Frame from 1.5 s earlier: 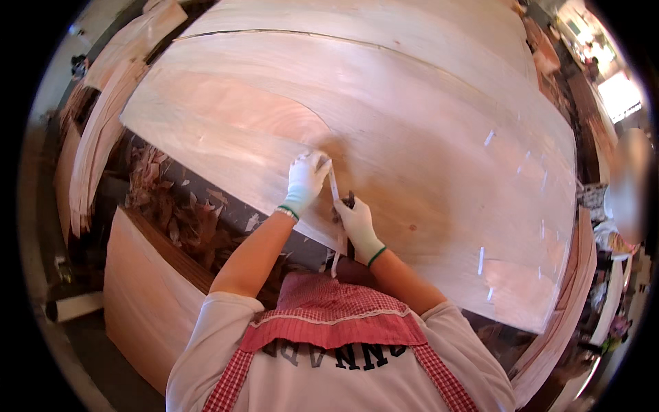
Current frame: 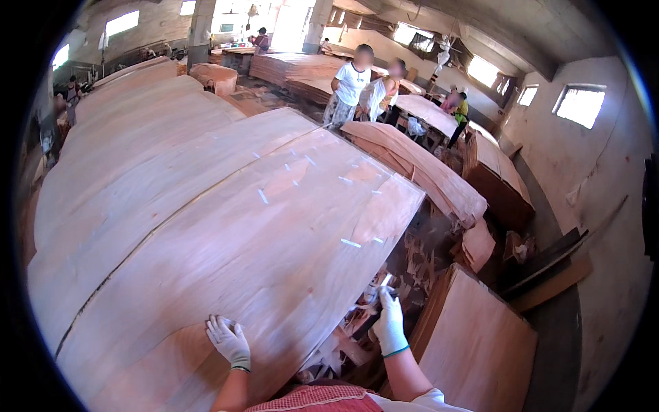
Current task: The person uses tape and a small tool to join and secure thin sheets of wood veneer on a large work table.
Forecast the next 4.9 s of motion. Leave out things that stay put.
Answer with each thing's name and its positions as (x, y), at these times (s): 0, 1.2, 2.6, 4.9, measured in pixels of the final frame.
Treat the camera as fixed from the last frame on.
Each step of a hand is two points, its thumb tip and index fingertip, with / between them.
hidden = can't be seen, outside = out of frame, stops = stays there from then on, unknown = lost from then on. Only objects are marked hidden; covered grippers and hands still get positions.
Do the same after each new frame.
small dark knife: (392, 295) hidden (427, 328) hidden
white tape strip: (386, 280) (443, 336) (432, 354) hidden
left hand: (236, 327)/(218, 318) (312, 365)/(319, 351) (305, 341)/(305, 333) unknown
right hand: (386, 288)/(381, 289) (426, 341)/(414, 343) (433, 348)/(427, 353) unknown

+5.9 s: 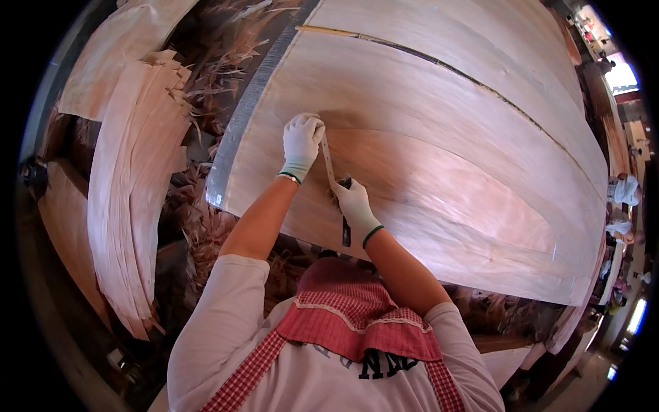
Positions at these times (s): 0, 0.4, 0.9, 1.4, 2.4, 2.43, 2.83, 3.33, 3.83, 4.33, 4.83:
small dark knife: (346, 211) (346, 213) (386, 210) (470, 201) (528, 204) (527, 203) (520, 250) (509, 246) (495, 294) (350, 208) (332, 205)
white tape strip: (327, 160) (328, 159) (367, 170) (473, 170) (525, 202) (523, 200) (524, 210) (524, 224) (517, 252) stops
left hand: (323, 127)/(320, 125) (325, 130)/(323, 127) (329, 140)/(326, 120) (437, 170)/(450, 151) (508, 198)/(517, 193) (510, 200)/(519, 195) (516, 207)/(521, 201) (518, 208)/(523, 205) (499, 181)/(508, 169) (216, 181)/(217, 164) (249, 74)/(257, 65)
right hand: (333, 183)/(334, 189) (333, 183)/(333, 190) (374, 185)/(377, 193) (468, 167)/(463, 179) (522, 200)/(519, 210) (521, 201)/(519, 210) (526, 224)/(522, 229) (520, 222)/(513, 230) (490, 284)/(489, 286) (344, 204)/(350, 208) (328, 199)/(337, 205)

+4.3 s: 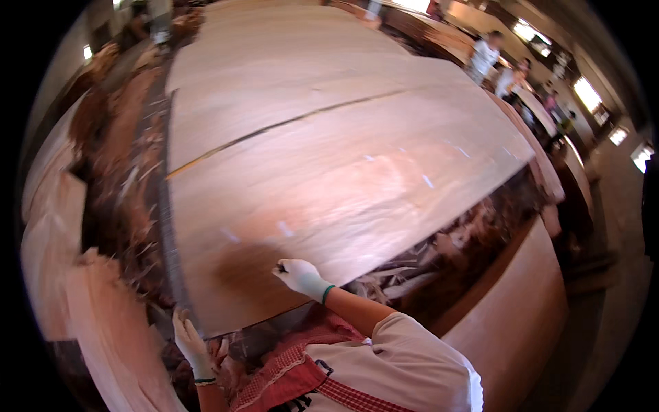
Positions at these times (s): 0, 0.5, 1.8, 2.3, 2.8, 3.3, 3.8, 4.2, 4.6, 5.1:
large wood veneer sheet: (345, 129) (345, 129) (345, 129) (229, 88) (229, 73) (267, 85) (252, 98) (246, 117) (262, 190) (376, 345)
long bamboo stick: (314, 112) (314, 112) (286, 97) (251, 92) (251, 92) (289, 51) (179, 135) (180, 204) (265, 365) outside
small dark knife: (282, 268) (274, 279) (189, 246) (167, 186) (172, 134) (206, 159) (189, 178) (181, 168) (250, 345) outside
left hand: (185, 319)/(177, 307) (156, 230)/(156, 221) (178, 153)/(176, 152) (173, 107)/(171, 108) (186, 84)/(185, 82) (156, 142)/(160, 137) (167, 128)/(165, 130) (159, 185)/(164, 182) (168, 246)/(191, 256) (211, 274)/(227, 278)
right hand: (275, 268)/(284, 269) (268, 277)/(277, 277) (185, 239)/(188, 246) (166, 183)/(166, 188) (171, 132)/(172, 137) (218, 141)/(216, 144) (191, 161)/(198, 170) (185, 154)/(196, 162) (245, 333)/(241, 332) outside

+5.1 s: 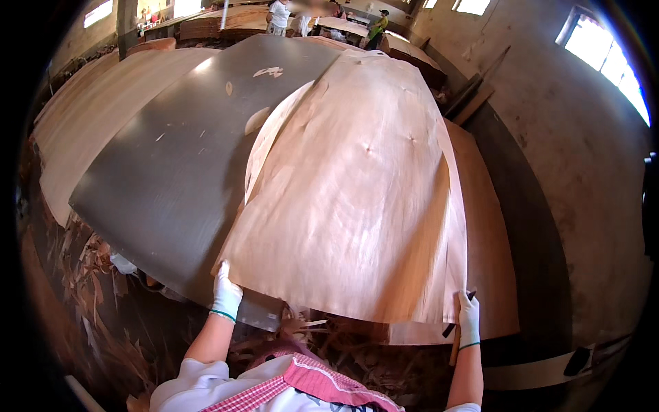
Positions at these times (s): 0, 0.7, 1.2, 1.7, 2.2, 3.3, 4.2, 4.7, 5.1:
large wood veneer sheet: (355, 175) (454, 227) (474, 236) (483, 250) (475, 259) (458, 300) (490, 261) (482, 259) (466, 244)
long bamboo stick: (454, 350) (510, 337) (520, 336) (521, 340) hidden (496, 346) (495, 344) (519, 338) (522, 255)
small dark knife: (459, 314) (524, 303) (529, 302) (529, 307) (521, 307) (498, 319) hidden hidden hidden
left hand: (223, 259)/(234, 257) (353, 283)/(349, 278) (398, 299)/(387, 292) (414, 311)/(407, 308) (408, 321)/(403, 320) (391, 337)/(385, 339) (441, 336)/(437, 327) stops
right hand: (461, 290)/(458, 297) (520, 299)/(518, 302) (525, 302)/(525, 303) (526, 305)/(526, 305) (520, 305)/(521, 304) (498, 320)/(500, 319) (498, 343)/(499, 346) (522, 334)/(524, 336) (525, 322)/(527, 325)

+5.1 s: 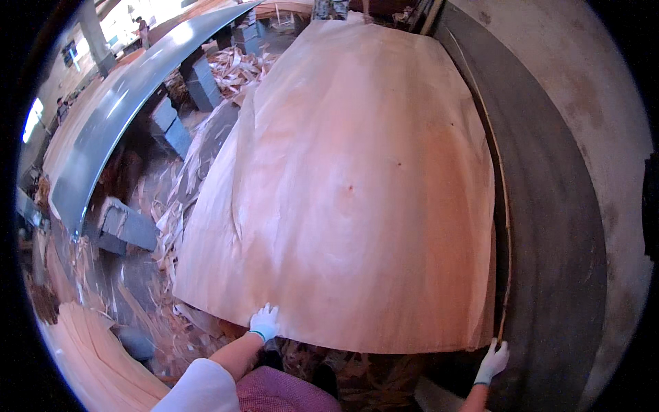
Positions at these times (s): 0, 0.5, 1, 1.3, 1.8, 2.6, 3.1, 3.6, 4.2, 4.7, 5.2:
long bamboo stick: (505, 191) (371, 237) (288, 198) (248, 191) (237, 158) (140, 203) (96, 182) (101, 157) (113, 181) (107, 180) (115, 165)
small dark knife: hidden hidden (308, 323) (241, 300) (219, 314) (172, 281) (156, 243) (147, 225) (134, 244) (129, 252) (125, 259)
long narrow veneer offcut: (243, 165) (247, 176) (246, 199) (241, 181) (161, 240) (169, 254) (169, 254) (169, 254) (169, 254) hidden hidden
left hand: (277, 325)/(275, 309) (248, 260)/(237, 257) (237, 239)/(235, 237) (232, 221)/(230, 216) (149, 310)/(145, 305) (151, 364)/(153, 369) (111, 307)/(116, 315) (104, 254)/(107, 264) (117, 345)/(121, 348) (106, 331)/(109, 331) (124, 341)/(126, 346)
right hand: (495, 339)/(502, 344) (377, 346)/(383, 350) (298, 315)/(300, 318) (240, 278)/(240, 279) (214, 304)/(217, 310) (161, 253)/(163, 260) (145, 217)/(149, 222) (135, 202)/(140, 207) (128, 242)/(133, 246) (130, 222)/(136, 223) (122, 259)/(128, 263)

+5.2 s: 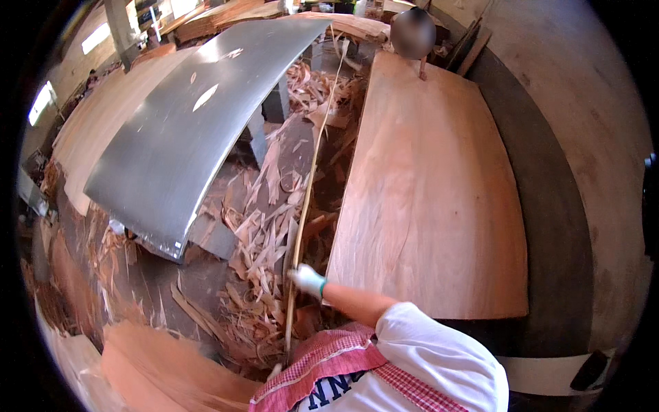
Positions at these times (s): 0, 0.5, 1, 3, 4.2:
long bamboo stick: (312, 175) (305, 181) (218, 143) (269, 18) hidden
small dark knife: (293, 272) (287, 281) (255, 230) hidden (329, 85)
left hand: (289, 362)/(287, 366) (279, 375)/(281, 379) (222, 297)/(222, 303) (307, 36)/(306, 34) (309, 28)/(306, 27)
right hand: (280, 273)/(283, 276) (279, 282)/(280, 283) (252, 232)/(254, 232) (358, 98)/(359, 100) (328, 85)/(328, 86)

